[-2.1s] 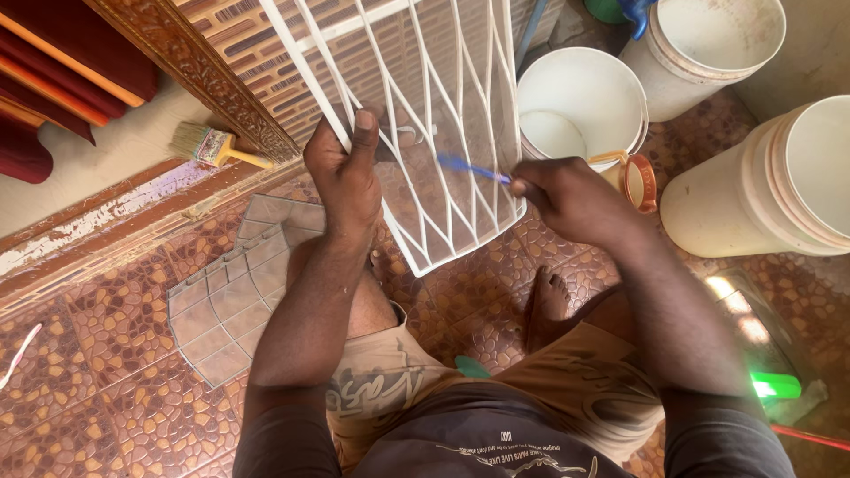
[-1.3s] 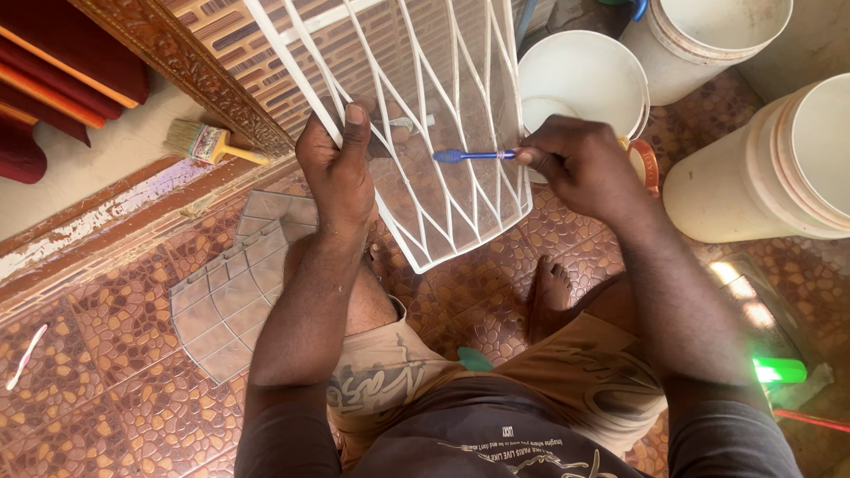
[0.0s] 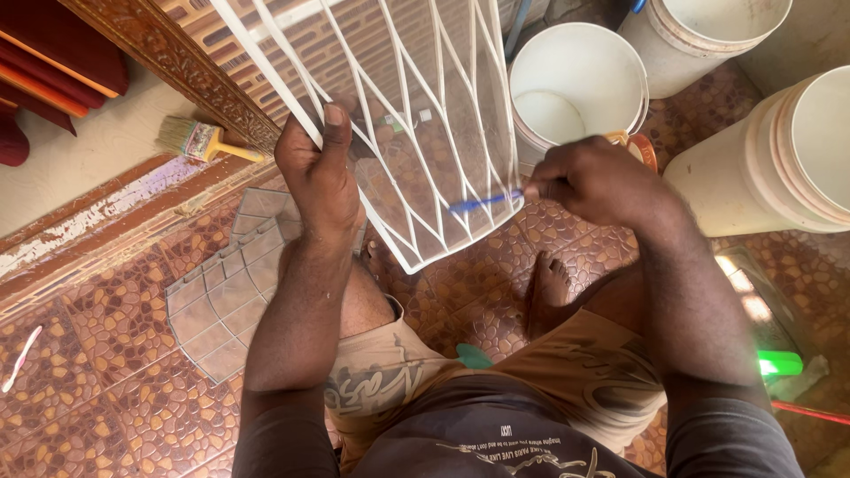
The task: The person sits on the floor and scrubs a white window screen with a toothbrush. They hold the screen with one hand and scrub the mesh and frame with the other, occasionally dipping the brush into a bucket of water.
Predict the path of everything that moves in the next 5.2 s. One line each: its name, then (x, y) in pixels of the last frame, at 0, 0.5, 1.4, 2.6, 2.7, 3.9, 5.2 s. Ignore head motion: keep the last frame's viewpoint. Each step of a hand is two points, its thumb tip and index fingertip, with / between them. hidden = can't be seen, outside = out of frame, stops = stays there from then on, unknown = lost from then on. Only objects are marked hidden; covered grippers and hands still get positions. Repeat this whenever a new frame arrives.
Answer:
blue and pink toothbrush: (507, 197) (512, 179) (507, 183) (514, 204) (508, 153) (504, 196) (502, 118)
right hand: (529, 189)/(531, 187) (536, 187)/(537, 183) (533, 174)/(531, 171) (537, 184)/(532, 185) (535, 169)/(532, 168) (522, 197)/(528, 203) (530, 130)/(528, 131)

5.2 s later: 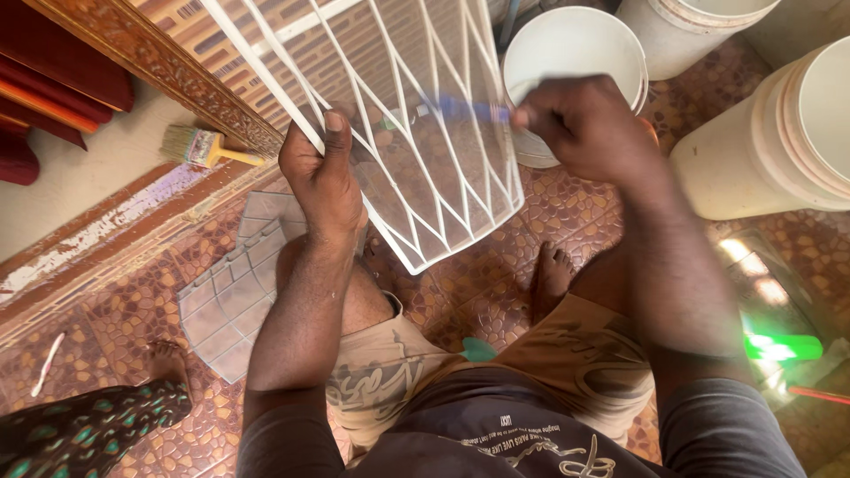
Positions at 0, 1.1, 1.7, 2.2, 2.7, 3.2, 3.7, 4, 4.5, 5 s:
blue and pink toothbrush: (494, 114) (585, 66) (588, 49) (541, 99) (549, 73) (535, 72) (556, 58) (652, 36) (476, 103) (463, 114)
left hand: (331, 118)/(345, 126) (367, 132)/(354, 117) (373, 130)/(358, 118) (378, 128)/(359, 110) (381, 134)/(364, 117) (382, 135)/(363, 117) (384, 134)/(369, 127) (380, 131)/(362, 121) (370, 130)/(361, 127) (366, 133)/(360, 130)
right hand: (522, 125)/(521, 127) (595, 93)/(581, 90) (596, 70)/(576, 74) (565, 120)/(545, 122) (559, 98)/(546, 64) (545, 95)/(544, 81) (563, 79)/(560, 66) (658, 56)/(646, 37) (516, 136)/(494, 106) (487, 151)/(479, 127)

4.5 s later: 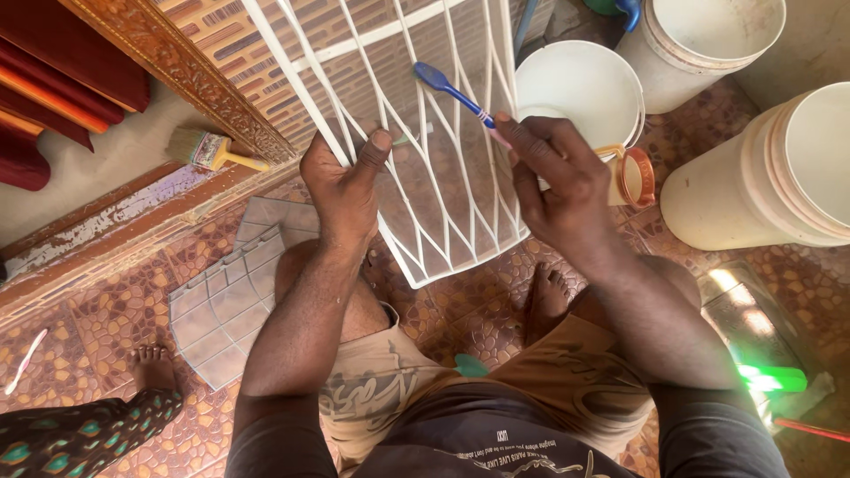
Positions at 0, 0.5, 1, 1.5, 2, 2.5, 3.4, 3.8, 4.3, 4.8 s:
white-framed mesh screen: (406, 98) (401, 102) (386, 96) (396, 107) (403, 110) (407, 110) (410, 110) (402, 110) (399, 114) (396, 115)
blue and pink toothbrush: (483, 117) (471, 127) (500, 148) (479, 126) (504, 140) (478, 95) (484, 101) (507, 76) (493, 98) (492, 107)
left hand: (379, 140)/(370, 136) (376, 142)/(369, 139) (361, 138)/(353, 135) (380, 152)/(373, 144) (389, 152)/(388, 131) (387, 150)/(384, 132) (394, 153)/(395, 138) (392, 159)/(395, 140) (386, 157)/(383, 136) (381, 159)/(371, 127)
right hand: (522, 150)/(501, 121) (493, 164)/(486, 140) (535, 170)/(522, 158) (505, 151)/(497, 145) (540, 157)/(523, 139) (511, 115)/(497, 112) (512, 123)/(500, 111) (536, 117)/(529, 85) (524, 120)/(507, 99) (524, 130)/(509, 113)

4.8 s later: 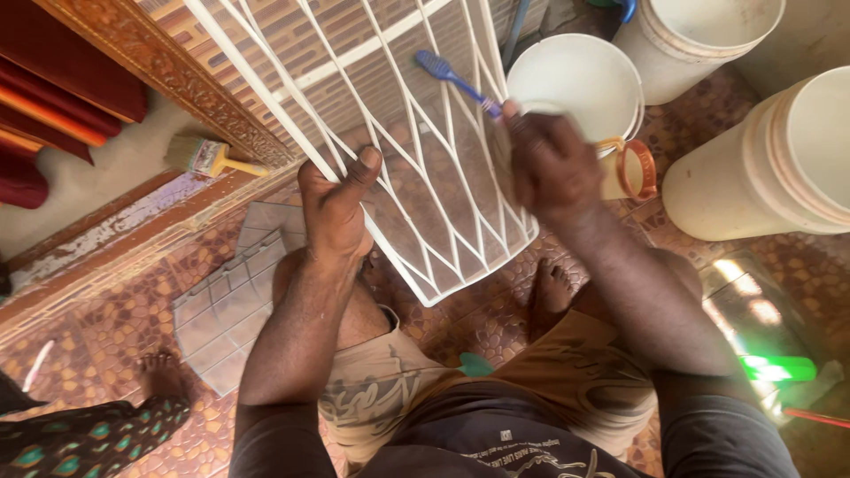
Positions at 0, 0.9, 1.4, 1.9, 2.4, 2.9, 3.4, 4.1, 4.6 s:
white-framed mesh screen: (386, 113) (373, 105) (366, 105) (362, 100) (363, 102) (362, 104) (366, 109) (358, 99) (364, 103)
blue and pink toothbrush: (485, 102) (446, 92) (449, 96) (443, 94) (448, 119) (452, 151) (454, 187) (457, 174) (482, 203)
left hand: (372, 158)/(363, 126) (371, 148)/(373, 135) (366, 150)/(372, 130) (365, 143)/(370, 126) (366, 142)/(367, 139) (364, 144)/(368, 124) (363, 151)/(368, 138) (354, 141)/(354, 129) (356, 142)/(355, 129)
right hand: (517, 125)/(501, 109) (469, 152)/(462, 110) (459, 161)/(460, 123) (456, 162)/(458, 118) (456, 182)/(460, 137) (461, 198)/(462, 154) (457, 232)/(464, 192) (469, 223)/(468, 192) (497, 231)/(492, 213)

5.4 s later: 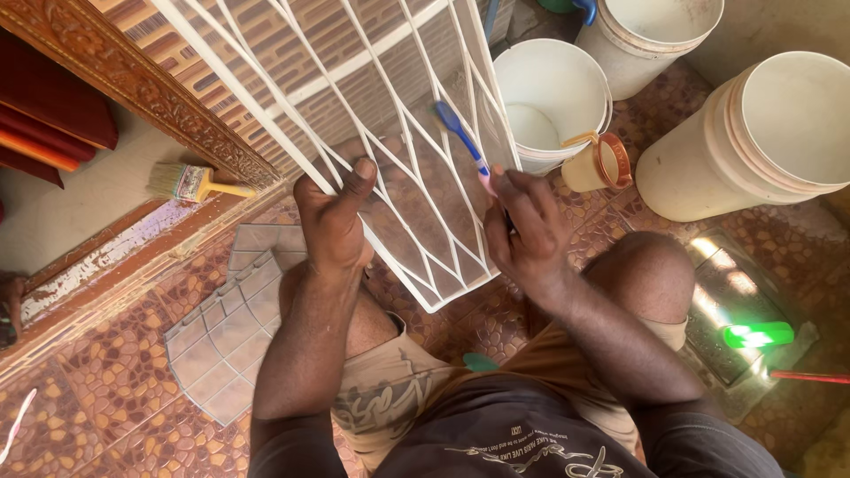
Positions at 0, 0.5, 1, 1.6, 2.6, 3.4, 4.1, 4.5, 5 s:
blue and pink toothbrush: (481, 165) (495, 145) (486, 161) (472, 183) (514, 163) (483, 176) (473, 165) (496, 179) (498, 180)
right hand: (502, 193)/(494, 177) (505, 167)/(507, 156) (501, 178)/(495, 176) (490, 206)/(484, 207) (539, 166)/(529, 161) (504, 193)/(494, 196) (492, 186)/(484, 186) (508, 192)/(507, 182) (519, 196)/(511, 191)

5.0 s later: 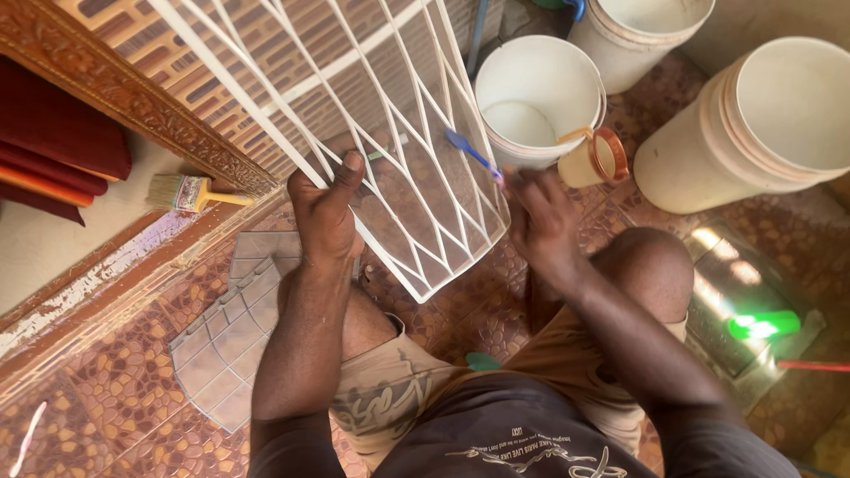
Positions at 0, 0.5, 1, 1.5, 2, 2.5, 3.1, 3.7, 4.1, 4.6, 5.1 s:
white-framed mesh screen: (357, 122) (355, 121) (350, 119) (362, 120) (360, 124) (351, 134) (360, 130) (374, 125) (367, 123) stops
blue and pink toothbrush: (491, 169) (478, 169) (486, 177) (502, 227) (498, 226) (492, 221) (527, 191) (516, 166) (499, 198) (496, 192) (505, 196)
left hand: (357, 156)/(357, 140) (357, 160)/(353, 140) (355, 158)/(358, 141) (357, 156)/(359, 143) (357, 165)/(358, 151) (353, 168)/(354, 149) (349, 173)/(346, 162) (359, 159)/(359, 149) (359, 166)/(362, 153) (360, 165)/(365, 149) (359, 164)/(353, 147)
right hand: (513, 183)/(505, 179) (495, 186)/(489, 184) (509, 195)/(500, 188) (518, 239)/(511, 234) (515, 234)/(506, 225) (512, 236)/(504, 226) (557, 176)/(548, 173) (545, 187)/(535, 173) (518, 214)/(516, 206) (516, 209)/(513, 202) (530, 215)/(519, 204)

